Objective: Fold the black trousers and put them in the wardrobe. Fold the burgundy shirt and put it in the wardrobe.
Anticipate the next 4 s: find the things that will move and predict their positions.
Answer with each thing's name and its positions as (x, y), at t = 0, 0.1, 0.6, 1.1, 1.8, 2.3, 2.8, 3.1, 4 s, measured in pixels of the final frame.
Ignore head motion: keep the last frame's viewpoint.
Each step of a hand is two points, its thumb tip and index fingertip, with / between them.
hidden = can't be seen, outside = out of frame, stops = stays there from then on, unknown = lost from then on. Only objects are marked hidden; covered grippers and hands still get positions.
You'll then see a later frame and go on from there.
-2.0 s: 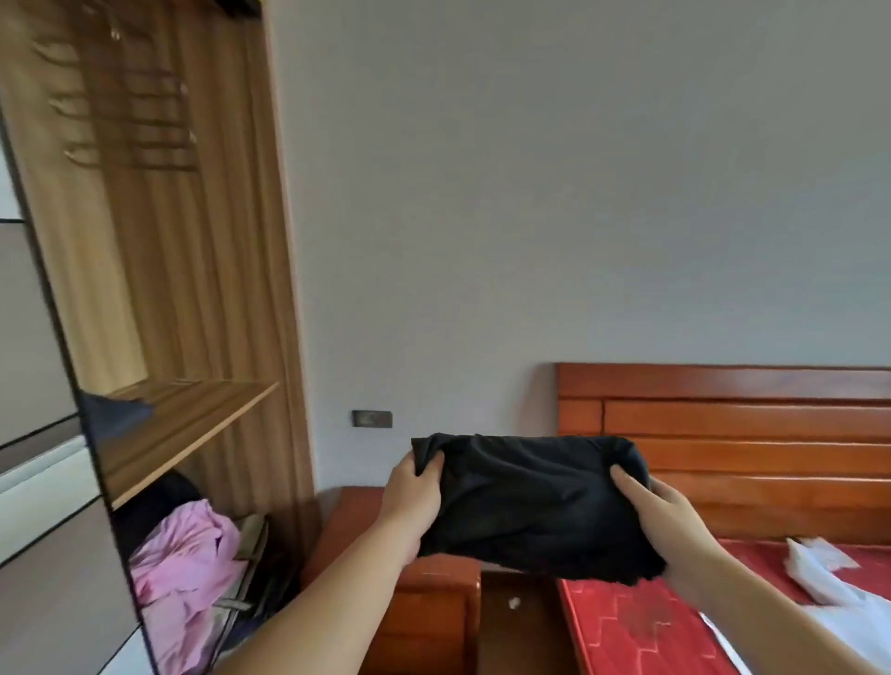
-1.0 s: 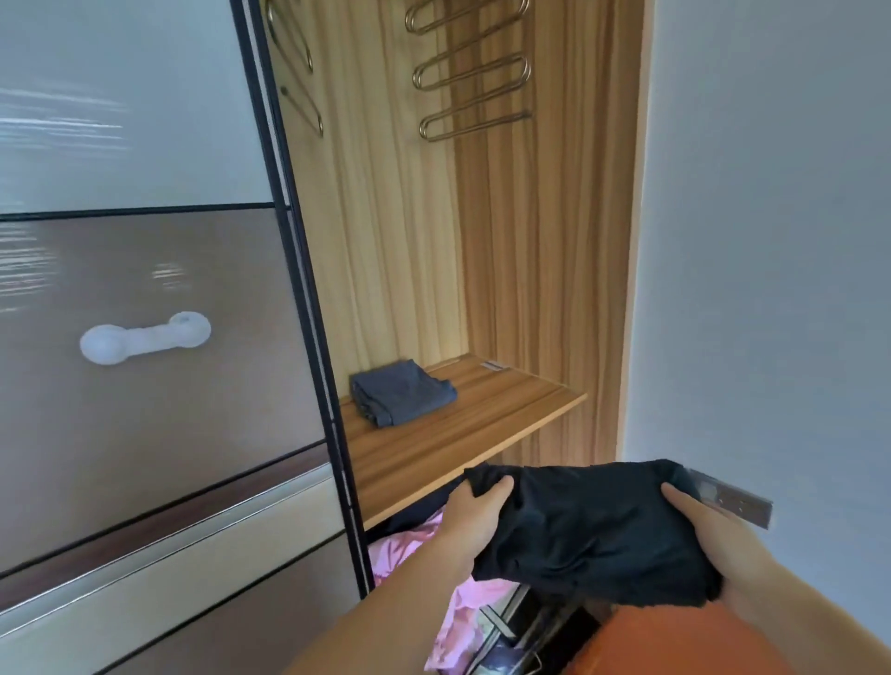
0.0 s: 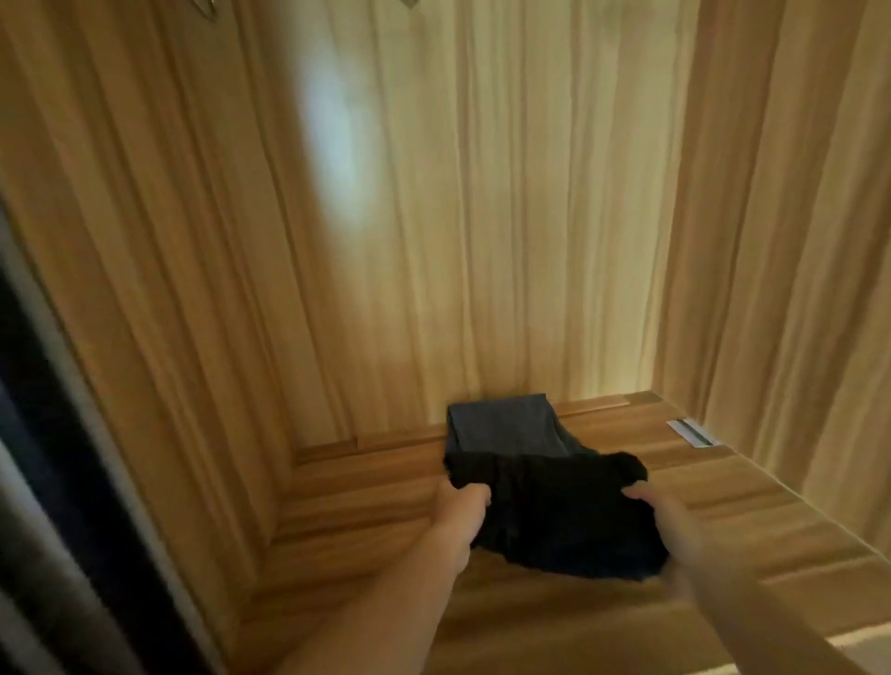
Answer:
folded black trousers: (560, 512) (541, 482) (516, 431) (520, 431) (493, 442) (493, 442) hidden hidden hidden
left hand: (486, 501)/(461, 478) (465, 476)/(452, 458) (464, 441)/(461, 429) (469, 437)/(452, 422) (619, 559)/(626, 513) outside unknown
right hand: (611, 491)/(604, 505) (588, 458)/(583, 470) (554, 411)/(557, 411) (567, 411)/(575, 424) (772, 609)/(795, 545) unknown

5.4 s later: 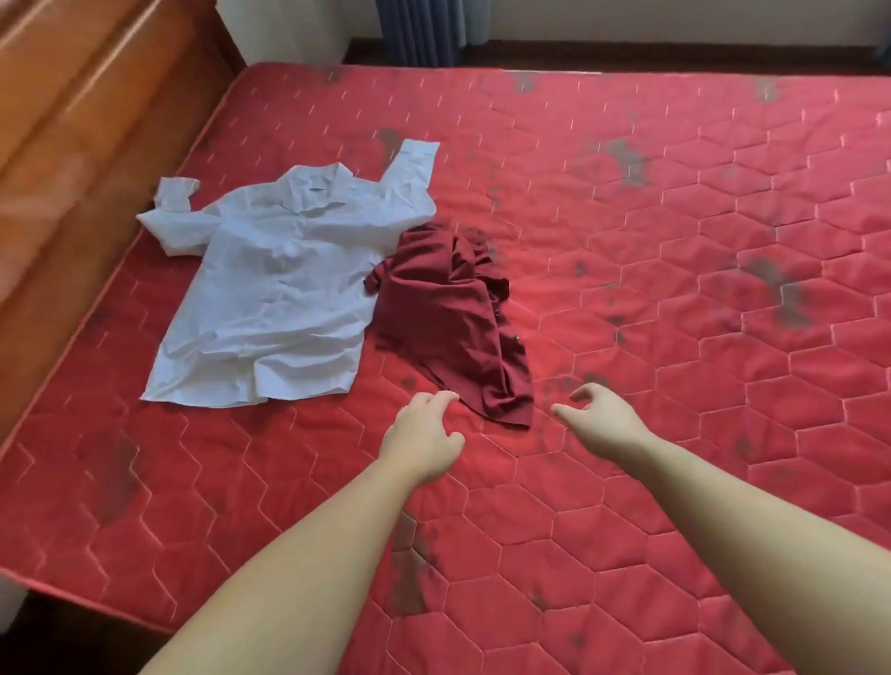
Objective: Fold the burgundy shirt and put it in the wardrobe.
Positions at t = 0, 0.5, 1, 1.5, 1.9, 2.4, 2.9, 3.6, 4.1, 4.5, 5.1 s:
burgundy shirt: (448, 313) (448, 313) (442, 322) (550, 423) (602, 471) (611, 515) (716, 388) outside outside outside outside
left hand: (456, 435)/(459, 398) (456, 428)/(457, 399) (464, 407)/(462, 394) (609, 517)/(593, 512) (619, 443)/(606, 463) (628, 534)/(645, 529) (742, 361)/(699, 356) unknown
right hand: (552, 405)/(568, 399) (501, 390)/(522, 387) (447, 465)/(448, 465) (590, 417)/(578, 435) (611, 535)/(620, 529) (626, 475)/(617, 490) (744, 475)/(736, 443) unknown

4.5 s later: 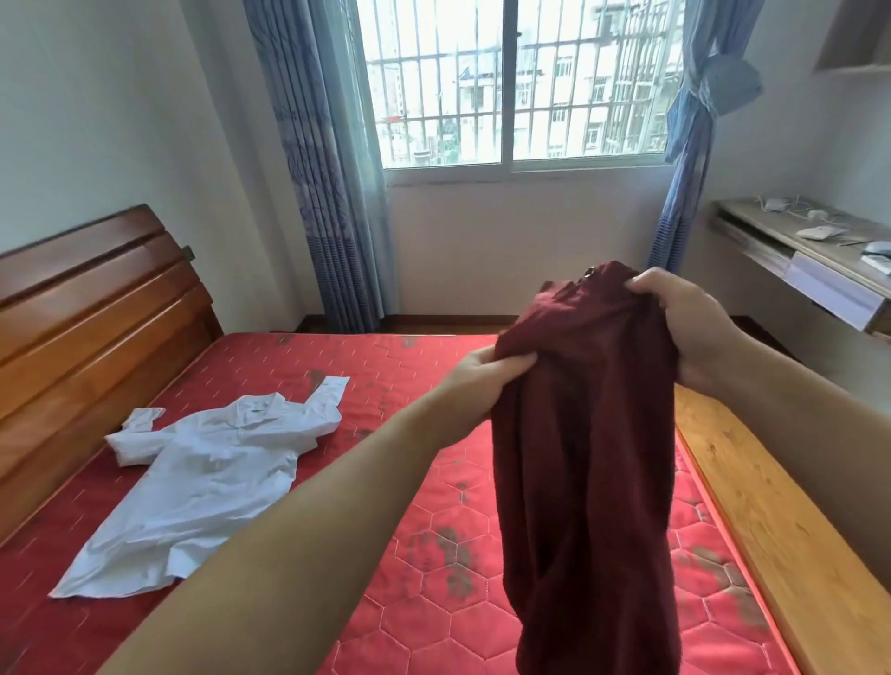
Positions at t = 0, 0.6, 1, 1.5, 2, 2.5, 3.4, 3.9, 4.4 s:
burgundy shirt: (588, 466) (492, 467) (503, 467) (547, 446) (555, 425) (504, 460) (538, 435) (522, 410) (499, 425)
left hand: (537, 359)/(547, 356) (530, 349)/(512, 341) (492, 391)/(499, 352) (477, 362)/(478, 350) (492, 342)/(500, 336) (514, 261)/(522, 257) (553, 320)/(553, 322) (469, 194)/(482, 198) (442, 271)/(433, 284)
right hand: (616, 288)/(589, 302) (535, 352)/(528, 334) (539, 318)/(562, 324) (598, 297)/(585, 282) (626, 230)/(615, 242) (521, 312)/(500, 356) (564, 223)/(584, 251) (592, 375)/(591, 369) (598, 308)/(599, 324)

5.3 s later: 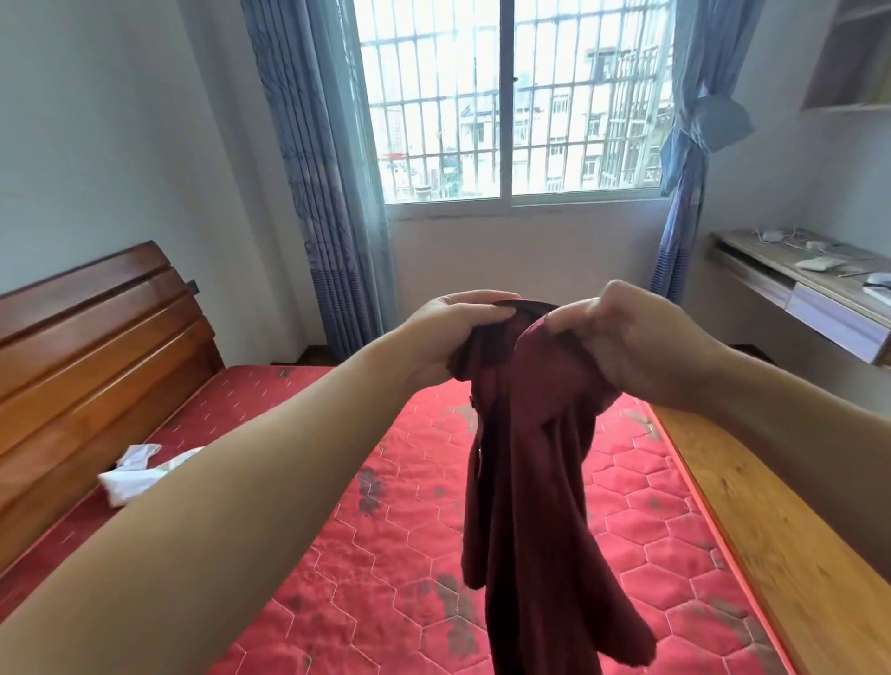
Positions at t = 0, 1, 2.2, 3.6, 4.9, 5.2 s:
burgundy shirt: (536, 487) (564, 494) (577, 492) (507, 447) (554, 471) (549, 436)
left hand: (509, 321)/(521, 309) (537, 336)/(561, 330) (565, 312)/(592, 323) (442, 272)/(461, 275) (550, 320)/(559, 295) (519, 292)/(537, 270)
right hand: (569, 320)/(529, 345) (553, 337)/(559, 338) (574, 301)/(577, 310) (596, 295)/(592, 295) (537, 267)/(532, 290) (549, 350)/(556, 299)

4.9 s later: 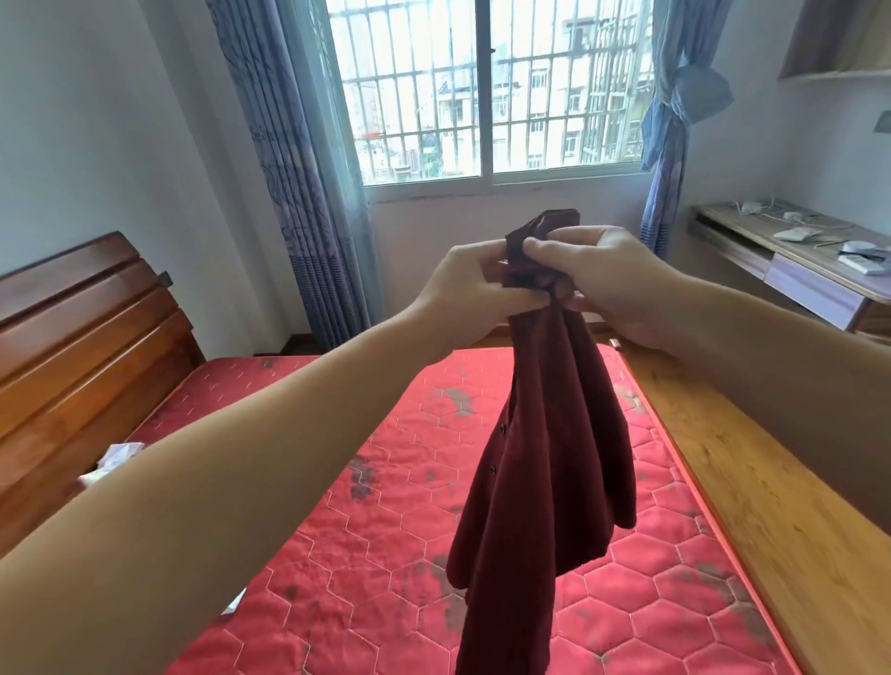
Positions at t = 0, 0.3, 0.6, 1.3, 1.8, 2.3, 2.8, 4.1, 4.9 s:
burgundy shirt: (543, 452) (536, 417) (526, 437) (520, 480) (511, 265) (521, 503) (554, 462) (497, 529) (506, 649)
left hand: (535, 298)/(543, 271) (502, 269)/(520, 246) (475, 284)/(492, 262) (489, 346)/(493, 347) (496, 188)/(493, 200) (531, 537)/(531, 542) (501, 343)/(512, 339) (466, 603)/(472, 613) outside
right hand: (520, 242)/(515, 266) (534, 329)/(540, 276) (523, 330)/(512, 327) (527, 347)/(528, 347) (538, 190)/(549, 215) (564, 545)/(578, 559) (533, 330)/(533, 342) (520, 615)/(537, 620) outside

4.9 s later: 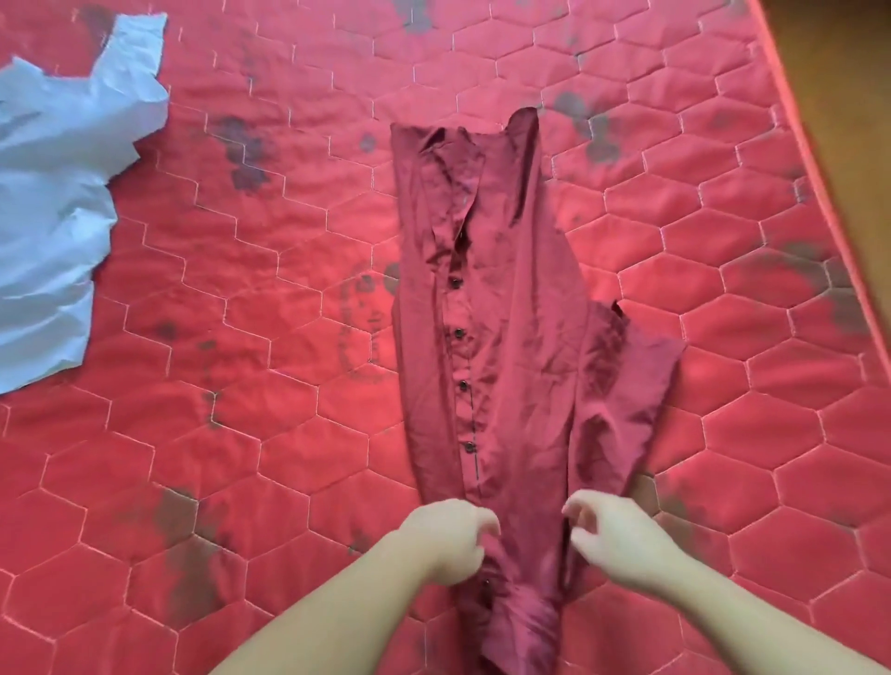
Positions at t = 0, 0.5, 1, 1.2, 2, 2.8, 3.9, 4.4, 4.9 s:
burgundy shirt: (508, 376) (512, 347) (548, 315) (520, 347) (508, 319) (501, 273) (517, 355) (516, 358) (518, 369)
left hand: (474, 538)/(501, 532) (611, 379)/(591, 361) (608, 367)/(632, 369) (520, 344)/(535, 352) (448, 314)/(440, 296) (440, 156)/(424, 159) (470, 335)/(438, 328) (451, 309)/(456, 300) (426, 364)/(447, 334)
right hand: (579, 530)/(562, 519) (628, 361)/(633, 374) (576, 347)/(572, 353) (577, 362)/(577, 351) (545, 339)/(551, 311) (492, 121)/(509, 133) (571, 314)/(592, 314) (544, 291)/(553, 293) (554, 297)/(543, 288)

